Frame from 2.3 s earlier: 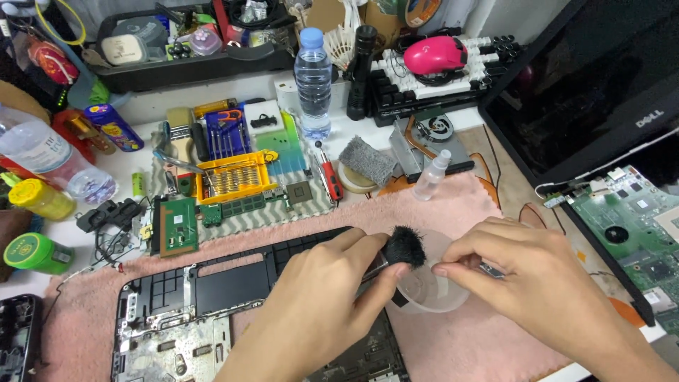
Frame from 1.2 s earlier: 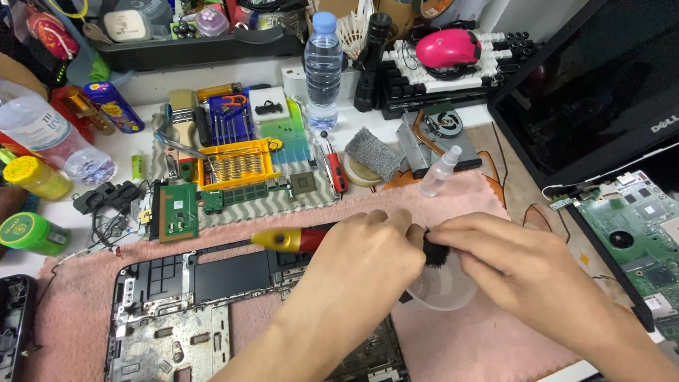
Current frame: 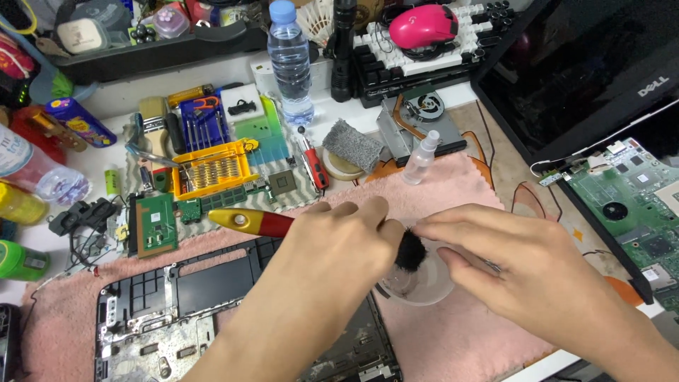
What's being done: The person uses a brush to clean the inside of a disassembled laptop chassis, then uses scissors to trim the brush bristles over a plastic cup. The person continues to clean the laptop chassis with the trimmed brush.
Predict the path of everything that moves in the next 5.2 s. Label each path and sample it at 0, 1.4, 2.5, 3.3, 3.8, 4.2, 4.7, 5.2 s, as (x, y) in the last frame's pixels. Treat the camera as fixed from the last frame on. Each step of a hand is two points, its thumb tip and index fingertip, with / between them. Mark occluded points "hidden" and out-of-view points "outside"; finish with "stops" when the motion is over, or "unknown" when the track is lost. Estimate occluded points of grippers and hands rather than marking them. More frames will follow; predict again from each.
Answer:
paintbrush with red and gold handle and black bristles: (282, 226) (381, 230) (411, 288) (411, 315) outside (314, 345) (320, 337) (313, 330)
silver metal scissors: (490, 264) (490, 261) (562, 269) (440, 316) (442, 327) (457, 344) (448, 338) (441, 336)
left hand: (341, 267)/(376, 249) (394, 258)/(371, 240) (448, 289)/(411, 303) (434, 323)/(418, 344) (426, 310)/(409, 346) (423, 316)/(415, 333) (437, 331)/(424, 342) (420, 325)/(411, 332)
right hand: (444, 254)/(415, 231) (536, 302)/(539, 294) (549, 346)/(568, 281) outside/(447, 322) outside outside outside outside

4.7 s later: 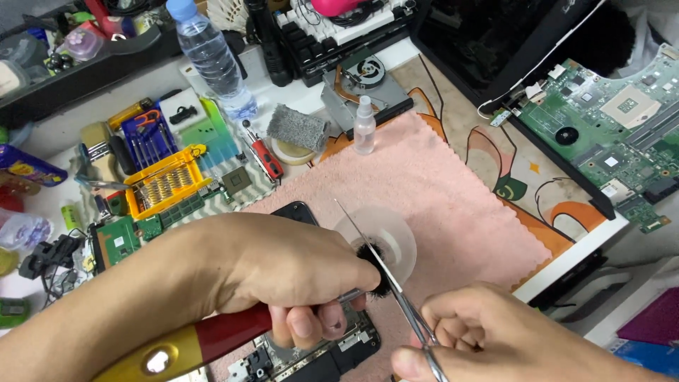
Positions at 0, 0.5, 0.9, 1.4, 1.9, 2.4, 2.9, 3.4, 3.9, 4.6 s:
paintbrush with red and gold handle and black bristles: (253, 322) (248, 317) (258, 311) (255, 303) (246, 310) (236, 330) (241, 322) (247, 334) (245, 332) (233, 336)
silver metal scissors: (400, 295) (392, 295) (401, 280) (401, 282) (410, 289) (403, 292) (403, 294) (403, 290) (402, 292) (418, 285)
left hand: (370, 292)/(358, 305) (358, 290)/(347, 298) (365, 286)/(356, 306) (349, 286)/(344, 296) (360, 270)/(341, 297) (368, 270)/(338, 311) (368, 267)/(335, 298) (355, 300)/(343, 332) (363, 290)/(353, 321) (363, 268)/(336, 303)
right hand: (395, 357)/(452, 365) (401, 373)/outside (395, 354)/(457, 361) (410, 355)/(459, 377) (411, 357)/(422, 368) (411, 366)/(441, 374) (420, 381)/outside (412, 367)/(450, 367) (416, 376)/outside (436, 353)/(439, 370)

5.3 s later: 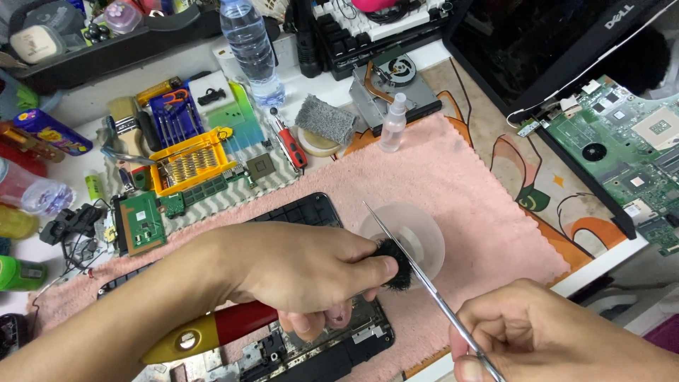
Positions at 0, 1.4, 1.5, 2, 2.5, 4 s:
paintbrush with red and gold handle and black bristles: (263, 314) (362, 233) (344, 228) (307, 258) (290, 253) (333, 282)
silver metal scissors: (428, 284) (483, 217) (465, 223) (455, 218) (468, 225) (468, 225)
left hand: (398, 265)/(364, 301) (367, 239)/(348, 280) (356, 239)/(351, 254) (330, 252)/(346, 233) (309, 250)/(326, 249) (352, 290)/(368, 269)
right hand: (451, 364)/(459, 376) (488, 267)/(517, 270) (493, 267)/(508, 262) (545, 249)/(528, 250) (414, 174)/(411, 169) (433, 242)/(415, 234)

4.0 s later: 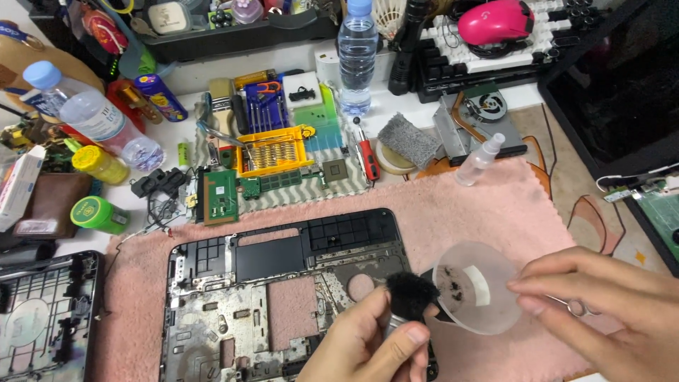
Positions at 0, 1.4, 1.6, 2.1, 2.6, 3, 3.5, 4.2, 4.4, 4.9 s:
paintbrush with red and gold handle and black bristles: (403, 308) (356, 354) (355, 350) (356, 345) (368, 340) (357, 346) (340, 335) (370, 345) (368, 345) (356, 334)
left hand: (426, 323)/(439, 304) (468, 313)/(429, 345) (468, 312)/(427, 341) (468, 313)/(427, 338) (481, 297)/(443, 333) (477, 325)/(432, 351) (452, 306)/(409, 334) (474, 295)/(447, 335) (471, 296)/(462, 334) (483, 323)/(428, 346)
right hand: (523, 298)/(505, 285) (536, 294)/(481, 282) (504, 293)/(481, 283) (510, 295)/(485, 284) (485, 282)/(481, 278) (492, 299)/(483, 300) (511, 277)/(475, 262) (476, 304)/(477, 272) (486, 287)/(481, 291) (500, 306)/(511, 319)

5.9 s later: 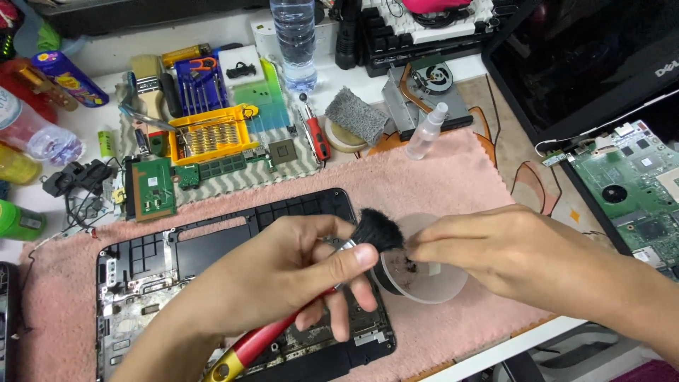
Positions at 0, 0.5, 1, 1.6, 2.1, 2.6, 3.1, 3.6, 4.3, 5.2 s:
paintbrush with red and gold handle and black bristles: (284, 322) (315, 377) (394, 335) (371, 259) (298, 282) (217, 330) (210, 371) (271, 314) (321, 250) (254, 277)
silver metal scissors: (483, 261) (483, 261) hidden hidden hidden hidden hidden hidden (478, 252) (516, 258)
left hand: (372, 251)/(366, 269) (397, 259)/(378, 268) (399, 285)/(379, 297) (346, 271)/(328, 277) (334, 281)/(313, 270) (338, 312)/(336, 268) (342, 315)/(344, 298) (357, 303)/(349, 266) (309, 261)/(293, 230) (333, 274)/(316, 211)
right hand: (451, 256)/(418, 257) (415, 278)/(422, 225) (441, 277)/(437, 279) (445, 256)/(435, 256) (428, 260)/(435, 263) (439, 281)/(416, 267) (410, 301)/(394, 279) (449, 270)/(418, 259) (492, 274)/(491, 258) (536, 291)/(526, 272)

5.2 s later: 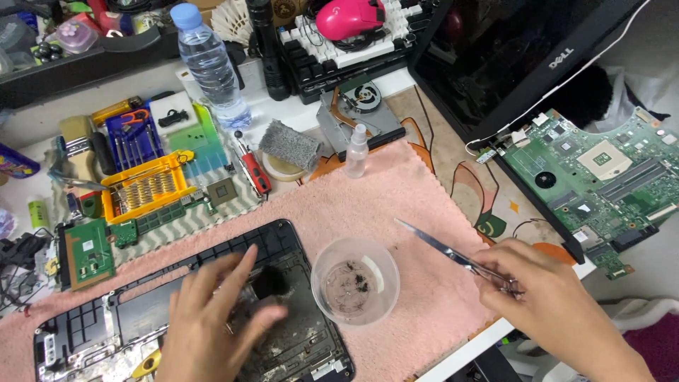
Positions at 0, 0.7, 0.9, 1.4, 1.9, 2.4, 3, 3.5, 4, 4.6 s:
silver metal scissors: (462, 259) (471, 251) (452, 232) (441, 228) (441, 231) (385, 248) (408, 279) (411, 281) (407, 283) (416, 259)
left hand: (280, 310)/(255, 248) (397, 254)/(410, 243) (403, 252)/(407, 246) (354, 220)/(352, 218) (353, 282)/(357, 276) (335, 292)/(324, 288) (335, 313)/(312, 299) (383, 278)/(297, 226) (357, 272)/(289, 208) (329, 276)/(308, 308)
right hand: (484, 289)/(474, 271) (481, 279)/(479, 257) (447, 249)/(459, 249) (440, 244)/(455, 253) (435, 261)/(428, 265) (380, 284)/(400, 280) (408, 338)/(432, 305) (419, 316)/(441, 285) (415, 329)/(442, 289) (426, 303)/(439, 269)

